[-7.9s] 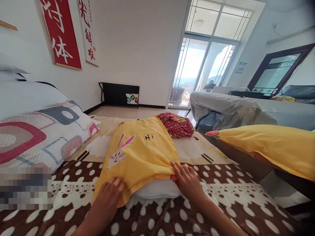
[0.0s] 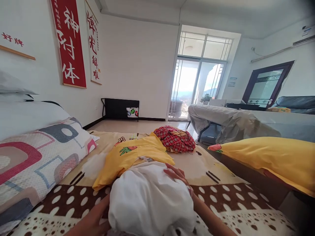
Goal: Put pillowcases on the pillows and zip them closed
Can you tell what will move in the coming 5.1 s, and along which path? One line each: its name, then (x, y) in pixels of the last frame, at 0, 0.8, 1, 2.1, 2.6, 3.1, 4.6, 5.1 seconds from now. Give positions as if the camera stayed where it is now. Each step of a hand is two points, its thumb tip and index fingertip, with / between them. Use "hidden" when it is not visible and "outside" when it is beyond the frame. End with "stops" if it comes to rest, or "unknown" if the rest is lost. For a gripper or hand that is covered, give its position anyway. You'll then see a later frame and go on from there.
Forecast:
yellow pillowcase with rabbit and carrot print: (134, 155) (134, 155) (134, 155) (134, 155) (134, 155) (134, 155) (136, 153) (125, 149)
white pillow insert: (150, 198) (147, 174) (144, 180) (143, 178) (145, 172) (142, 181) (138, 185) (155, 161)
left hand: (112, 214)/(119, 188) (135, 160)/(135, 162) (140, 167)/(142, 169) (141, 157)/(141, 161) (139, 157)/(138, 163) unknown

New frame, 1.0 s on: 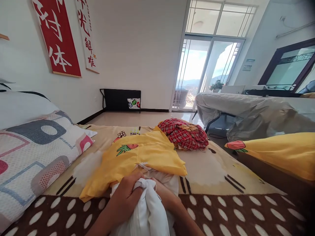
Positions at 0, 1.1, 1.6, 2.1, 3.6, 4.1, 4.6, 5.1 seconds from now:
yellow pillowcase with rabbit and carrot print: (137, 156) (137, 156) (137, 156) (137, 156) (136, 154) (122, 151) (120, 152) (137, 151)
white pillow insert: (147, 210) (145, 207) (149, 195) (144, 203) (138, 211) (162, 172) (167, 168) (135, 202)
left hand: (141, 183)/(143, 185) (142, 171)/(141, 175) (140, 165)/(138, 171) unknown

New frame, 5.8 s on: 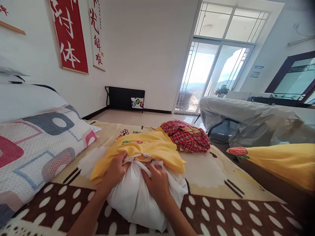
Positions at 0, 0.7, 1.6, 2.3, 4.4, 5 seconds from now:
yellow pillowcase with rabbit and carrot print: (140, 147) (139, 147) (136, 143) (133, 146) (154, 146) (130, 165)
white pillow insert: (145, 193) (148, 185) (154, 174) (161, 171) hidden (159, 183)
left hand: (131, 160)/(127, 162) (129, 160)/(128, 159) (130, 161)/(131, 161) (135, 159)/(133, 162) (175, 182)/(179, 184) (140, 161)/(141, 151)
right hand: (143, 170)/(144, 168) (150, 183)/(140, 162) (153, 166)/(155, 153) (139, 180)/(136, 170) unknown

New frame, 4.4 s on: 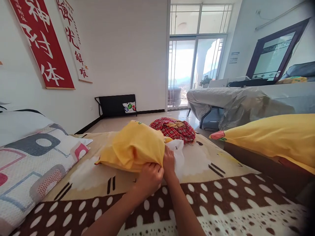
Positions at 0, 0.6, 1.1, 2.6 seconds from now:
yellow pillowcase with rabbit and carrot print: (134, 147) (109, 169) (109, 173) (106, 164)
white pillow insert: hidden (141, 180) (147, 184) hidden
left hand: (154, 176)/(158, 177) (115, 162)/(118, 154) (115, 160)/(108, 168) (89, 181)/(97, 173)

